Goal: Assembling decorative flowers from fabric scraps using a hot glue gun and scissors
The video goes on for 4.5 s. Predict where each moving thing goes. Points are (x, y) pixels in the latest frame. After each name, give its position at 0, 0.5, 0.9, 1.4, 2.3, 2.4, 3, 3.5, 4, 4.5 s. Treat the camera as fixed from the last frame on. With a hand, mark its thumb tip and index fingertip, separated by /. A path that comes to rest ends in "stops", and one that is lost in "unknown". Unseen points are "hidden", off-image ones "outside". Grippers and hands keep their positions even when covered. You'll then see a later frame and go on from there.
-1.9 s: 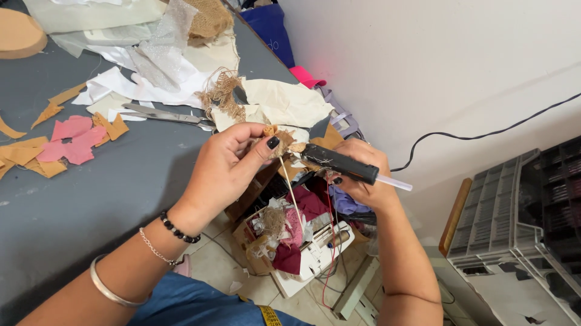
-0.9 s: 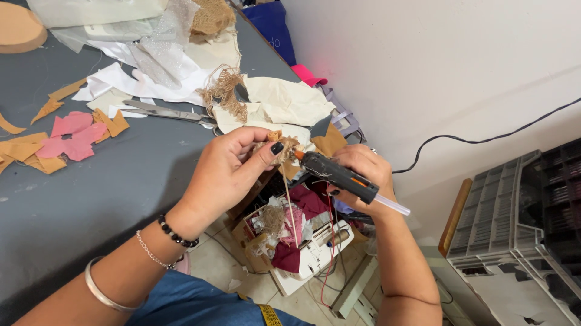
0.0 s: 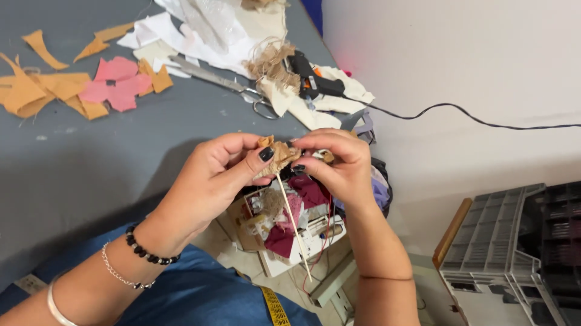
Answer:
tan fabric rose on a wooden skewer: (278, 155) (261, 162) (241, 160) (244, 165) (191, 199) (180, 203) outside outside outside outside
left hand: (269, 155)/(280, 151) (248, 163)/(260, 162) (232, 161)/(239, 160) (238, 172)/(244, 165) (184, 216)/(183, 195) (172, 224)/(174, 202) outside outside outside outside
right hand: (295, 161)/(299, 146) (280, 168)/(289, 164) (272, 176)/(264, 182) (258, 174)/(250, 181) (214, 250)/(214, 215) (198, 263)/(199, 226) outside/(172, 314) outside outside outside

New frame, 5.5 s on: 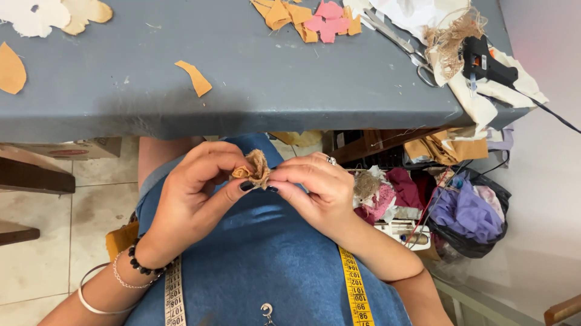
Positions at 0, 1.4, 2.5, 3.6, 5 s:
tan fabric rose on a wooden skewer: (253, 169) (260, 177) (257, 174) (261, 177) (244, 214)
left hand: (245, 181)/(249, 171) (247, 184)/(248, 178) (234, 181)/(235, 179) (233, 182)/(239, 177) (231, 225)/(256, 196)
right hand: (271, 186)/(272, 177) (252, 183)/(271, 186) (267, 192)/(281, 176) (266, 193)/(271, 193) (262, 207)/(262, 202)

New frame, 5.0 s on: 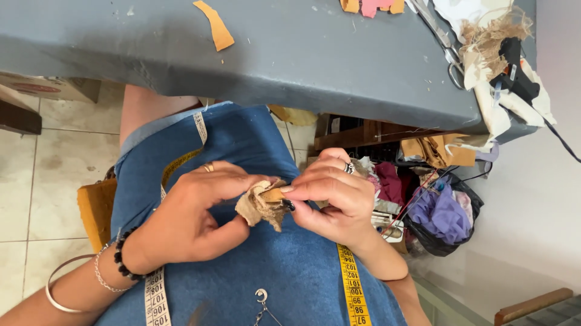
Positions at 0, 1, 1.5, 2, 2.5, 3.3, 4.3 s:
tan fabric rose on a wooden skewer: (266, 203) (258, 182) (259, 173) (268, 112) (327, 104) (300, 99) (301, 155)
left hand: (251, 213)/(282, 186) (286, 207)/(264, 161) (300, 199)/(293, 143) (287, 252)/(265, 88) (264, 181)/(235, 102) (295, 141)/(293, 136) (272, 154)/(273, 169)
right hand: (287, 198)/(288, 192) (262, 166)/(273, 172) (269, 172)/(279, 173) (275, 152)/(261, 134) (301, 145)/(275, 131) (289, 156)/(265, 158) (320, 166)/(330, 162)

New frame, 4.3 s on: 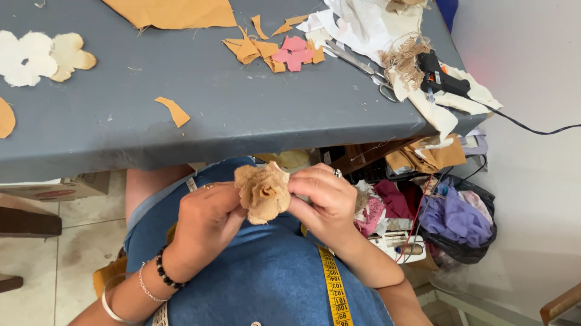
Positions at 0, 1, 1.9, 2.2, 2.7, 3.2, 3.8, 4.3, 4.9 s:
tan fabric rose on a wooden skewer: (263, 191) (229, 195) outside outside outside outside (191, 113) (200, 128) (323, 88)
beige flower cutout with center hole: hidden hidden outside outside outside outside (261, 99) (258, 109) (258, 109)
left hand: (244, 197)/(246, 209) (206, 211)/(210, 205) outside outside outside outside (207, 154)/(212, 145) (205, 157)/(205, 152) outside
right hand: (275, 195)/(281, 190) (242, 213)/(239, 166) outside outside outside outside (278, 94)/(267, 72) (245, 164)/(236, 148) (264, 154)/(262, 150)

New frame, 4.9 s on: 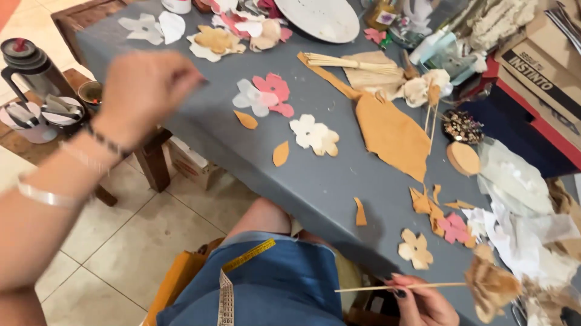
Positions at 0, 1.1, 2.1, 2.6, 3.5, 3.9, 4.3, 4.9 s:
tan fabric rose on a wooden skewer: (491, 283) (485, 75) (416, 39) (394, 52) (397, 57) (397, 57) (389, 64) (416, 58)
cream flower cutout: hidden (297, 34) (349, 111) (352, 111) (350, 119) (354, 117) (346, 124) (352, 118)
tan and cream flower cutout: hidden (295, 33) (348, 111) (349, 110) (348, 118) (351, 117) (343, 123) (350, 117)
left hand: (202, 76)/(198, 77) (280, 15)/(283, 20) (340, 97)/(347, 86) (351, 107)/(352, 96) (345, 114)/(354, 99) stops
right hand: (399, 287)/(398, 282) (397, 141)/(390, 137) (368, 108)/(369, 92) (358, 111)/(356, 106) (357, 114)/(356, 111) (362, 116)/(359, 114) (359, 116)/(356, 118) (360, 122)/(369, 107)

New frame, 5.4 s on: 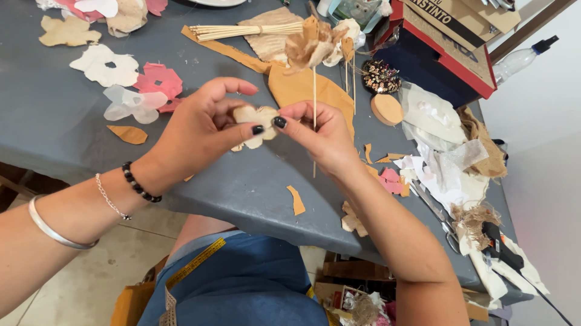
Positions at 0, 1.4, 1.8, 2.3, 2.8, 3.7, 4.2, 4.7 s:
tan fabric rose on a wooden skewer: (311, 45) (280, 86) (268, 91) (261, 95) (263, 93) (264, 88) (320, 91) (376, 130)
cream flower cutout: (257, 125) (261, 149) (263, 148) (261, 150) (263, 151) (265, 152) (297, 158) (297, 158)
tan and cream flower cutout: (254, 125) (260, 149) (261, 148) (258, 149) (262, 150) (262, 148) (228, 139) (328, 202)
left hand: (258, 128)/(254, 94) (260, 153)/(264, 155) (252, 157)/(261, 154) (251, 159)/(255, 158) (253, 161)/(262, 151) (249, 150)/(258, 151) (203, 132)/(211, 131) (308, 189)/(320, 188)
right hand: (280, 124)/(279, 118) (273, 152)/(268, 154) (268, 155)/(264, 157) (270, 159)/(269, 160) (270, 151)/(270, 157) (281, 158)/(281, 157) (327, 149)/(324, 134) (344, 206)/(346, 190)

